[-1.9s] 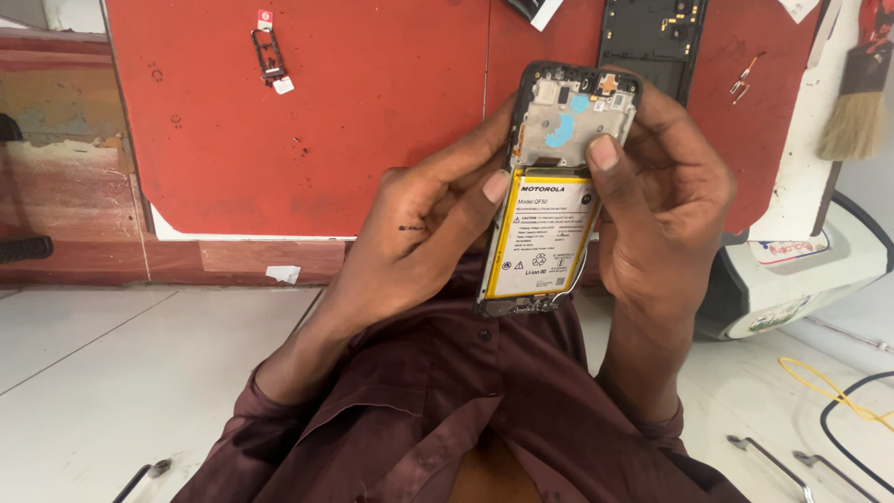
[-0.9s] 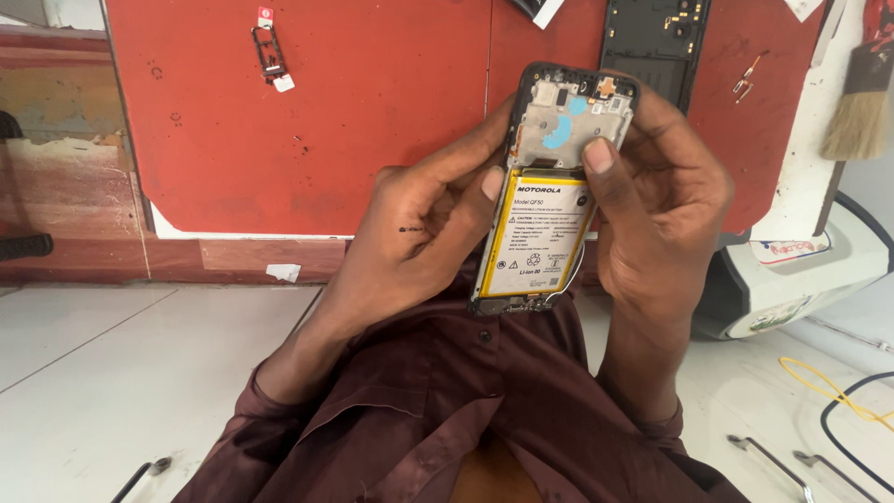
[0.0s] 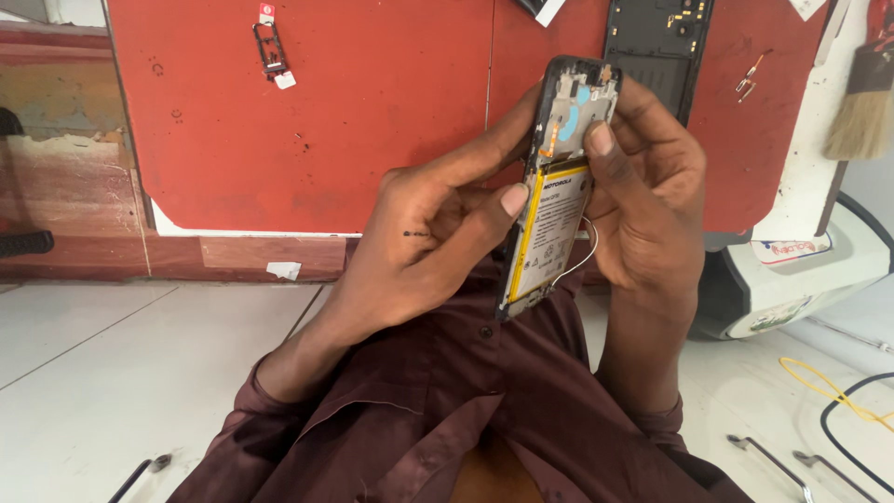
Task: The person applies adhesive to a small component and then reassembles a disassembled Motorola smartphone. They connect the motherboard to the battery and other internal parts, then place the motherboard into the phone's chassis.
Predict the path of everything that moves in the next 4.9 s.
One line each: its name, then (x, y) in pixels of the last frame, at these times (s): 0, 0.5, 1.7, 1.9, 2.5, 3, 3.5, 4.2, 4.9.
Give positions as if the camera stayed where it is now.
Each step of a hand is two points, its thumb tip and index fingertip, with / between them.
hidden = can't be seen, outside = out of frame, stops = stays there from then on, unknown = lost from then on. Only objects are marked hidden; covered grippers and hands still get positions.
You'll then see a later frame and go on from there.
Motorola phone chassis with battery: (562, 187) (563, 185) (555, 185) (560, 173) (556, 169) (556, 172) (567, 166) (559, 167) (556, 172)
left hand: (512, 191)/(527, 116) (514, 196)/(530, 112) (504, 145)/(526, 105) (482, 139)/(516, 93) (514, 140)/(524, 89) (513, 140)/(521, 89) (522, 160)/(529, 84) (508, 150)/(520, 94) (515, 147)/(508, 95)
right hand: (602, 132)/(595, 91) (604, 132)/(594, 90) (598, 135)/(606, 82) (606, 134)/(630, 74) (605, 137)/(636, 75) (601, 141)/(632, 81) (583, 140)/(661, 41) (542, 135)/(635, 28) (526, 137)/(618, 33)

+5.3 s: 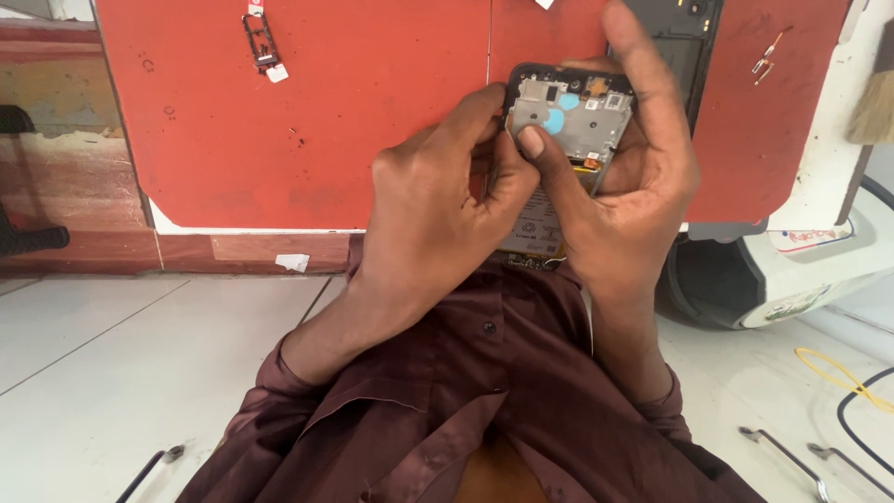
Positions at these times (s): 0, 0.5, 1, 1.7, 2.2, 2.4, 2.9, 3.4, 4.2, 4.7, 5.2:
left hand: (512, 139)/(503, 94) (510, 138)/(500, 93) (503, 137)/(520, 78) (512, 144)/(525, 89) (507, 141)/(524, 88) (506, 146)/(522, 95) (503, 148)/(523, 92) (500, 150)/(514, 95) (502, 147)/(518, 92) (503, 152)/(517, 99) (505, 151)/(524, 96)
right hand: (524, 134)/(618, 22) (520, 130)/(601, 20) (526, 127)/(598, 26) (528, 115)/(592, 50) (528, 126)/(579, 35) (522, 128)/(580, 35) (522, 133)/(578, 43) (517, 140)/(571, 32) (518, 136)/(563, 46) (522, 132)/(570, 39) (525, 129)/(568, 50)

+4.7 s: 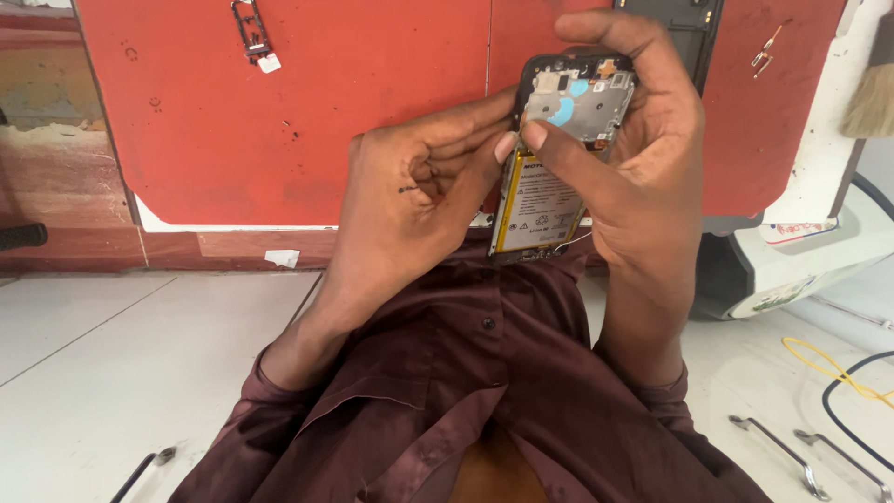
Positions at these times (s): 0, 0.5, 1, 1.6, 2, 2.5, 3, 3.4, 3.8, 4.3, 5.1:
Motorola phone chassis with battery: (557, 158) (559, 159) (559, 159) (554, 158) (550, 149) (525, 133) (478, 110) (485, 91) (506, 73) (512, 79) (549, 141)
motherboard with copper shield: hidden hidden hidden hidden hidden (601, 93) (574, 109) (642, 126) (659, 108) (642, 113) (664, 76)
left hand: (504, 146)/(518, 91) (506, 146)/(525, 88) (501, 151)/(521, 90) (495, 151)/(507, 88) (514, 161)/(506, 68) (494, 151)/(465, 39) (460, 116)/(423, 27) (461, 104)/(428, 14) (473, 71)/outside (517, 113)/outside (553, 165)/(535, 37)
right hand: (524, 126)/(573, 30) (528, 122)/(571, 41) (532, 120)/(578, 39) (512, 118)/(559, 26) (536, 99)/(567, 22) (695, 96)/(728, 59) (546, 145)/(604, 66) (645, 138)/(727, 71) (671, 151)/(722, 101) (672, 134)/(682, 124) (662, 94)/(736, 9)

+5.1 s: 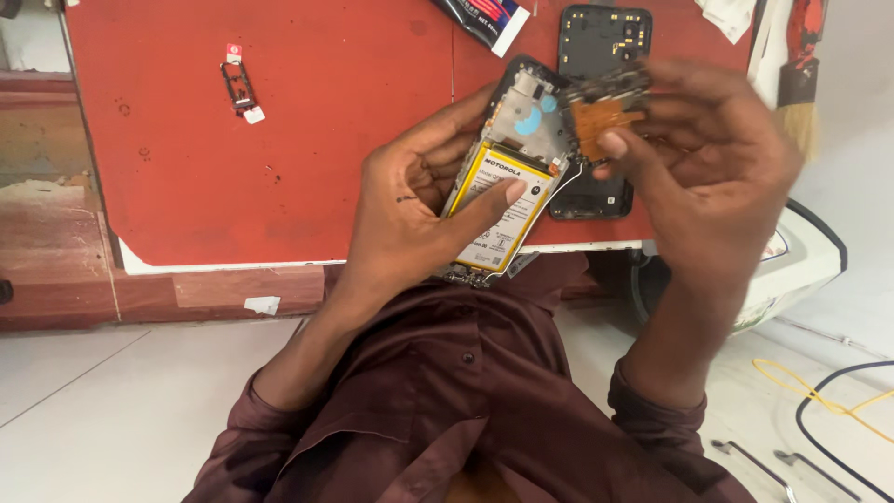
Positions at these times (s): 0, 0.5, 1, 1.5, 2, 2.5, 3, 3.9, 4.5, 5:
Motorola phone chassis with battery: (513, 170) (519, 178) (521, 176) (521, 179) (519, 181) (524, 181) (539, 185) (569, 182) (565, 158) (545, 147)
motherboard with copper shield: (606, 115) (555, 123) (552, 129) (551, 129) (545, 131) (550, 138) (555, 147) (584, 154) (586, 126) (564, 104)
left hand: (516, 191)/(495, 84) (519, 193)/(513, 98) (520, 194)/(514, 99) (521, 193)/(513, 96) (517, 187)/(519, 104) (504, 150)/(523, 113) (518, 136)/(528, 101) (542, 141)/(562, 89) (531, 96)/(546, 58) (493, 84)/(529, 48)
right hand: (605, 129)/(657, 61) (580, 128)/(605, 81) (584, 130)/(598, 84) (572, 133)/(588, 96) (560, 126)/(576, 84) (554, 124)/(550, 96) (567, 117)/(553, 111) (620, 142)/(615, 109) (617, 153)/(683, 109) (595, 120)/(649, 74)

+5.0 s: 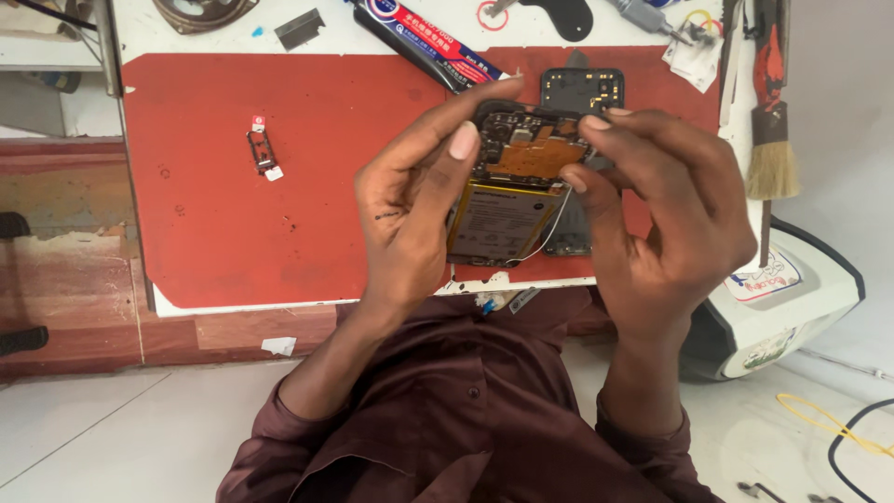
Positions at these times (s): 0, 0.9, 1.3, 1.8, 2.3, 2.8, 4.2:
Motorola phone chassis with battery: (515, 187) (504, 191) (509, 187) (500, 185) (486, 175) (479, 173) (473, 172)
motherboard with copper shield: (532, 149) (529, 153) (531, 159) (512, 153) (603, 166) (581, 142) (588, 160)
left hand: (465, 137)/(497, 106) (481, 169)/(488, 130) (471, 173)/(495, 163) (460, 167)/(475, 124) (492, 145)/(468, 112) (510, 162)/(456, 90) (497, 152)/(441, 86)
right hand: (562, 162)/(598, 123) (547, 169)/(585, 129) (557, 153)/(592, 151) (537, 173)/(571, 141) (614, 171)/(651, 168) (620, 155)/(615, 136) (596, 170)/(634, 156)

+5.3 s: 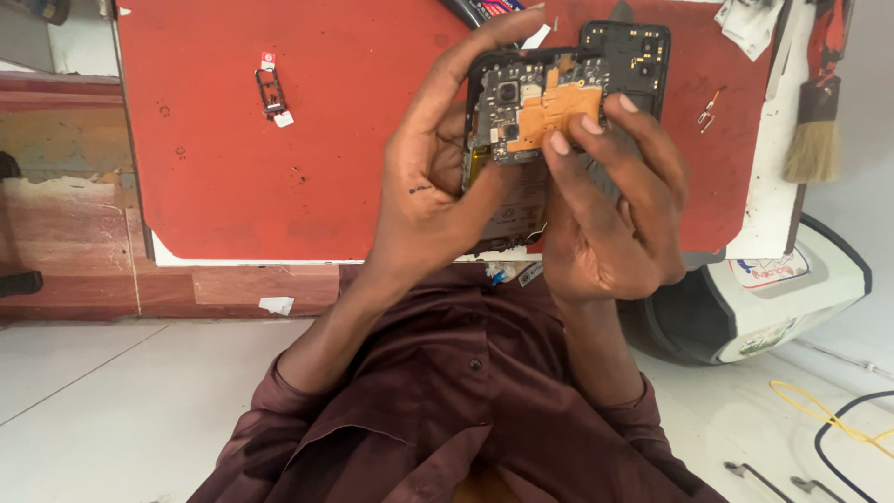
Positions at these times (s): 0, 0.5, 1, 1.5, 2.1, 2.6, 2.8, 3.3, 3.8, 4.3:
motherboard with copper shield: (545, 109) (543, 114) (540, 114) (531, 92) (534, 94) (530, 89) (530, 92) (525, 91) (521, 86) (518, 81)
left hand: (511, 156)/(499, 22) (518, 167)/(502, 31) (539, 177)/(520, 27) (526, 148)/(502, 15) (529, 154)/(498, 24) (522, 151)/(495, 25) (526, 146)/(492, 19) (520, 146)/(486, 19) (516, 139)/(480, 27) (516, 128)/(478, 16)
right hand: (546, 147)/(547, 144) (534, 148)/(538, 143) (548, 160)/(548, 130) (546, 166)/(561, 149) (518, 162)/(536, 147) (523, 176)/(533, 156) (516, 171)/(529, 152) (519, 179)/(521, 156) (528, 186)/(515, 153) (532, 185)/(519, 151)

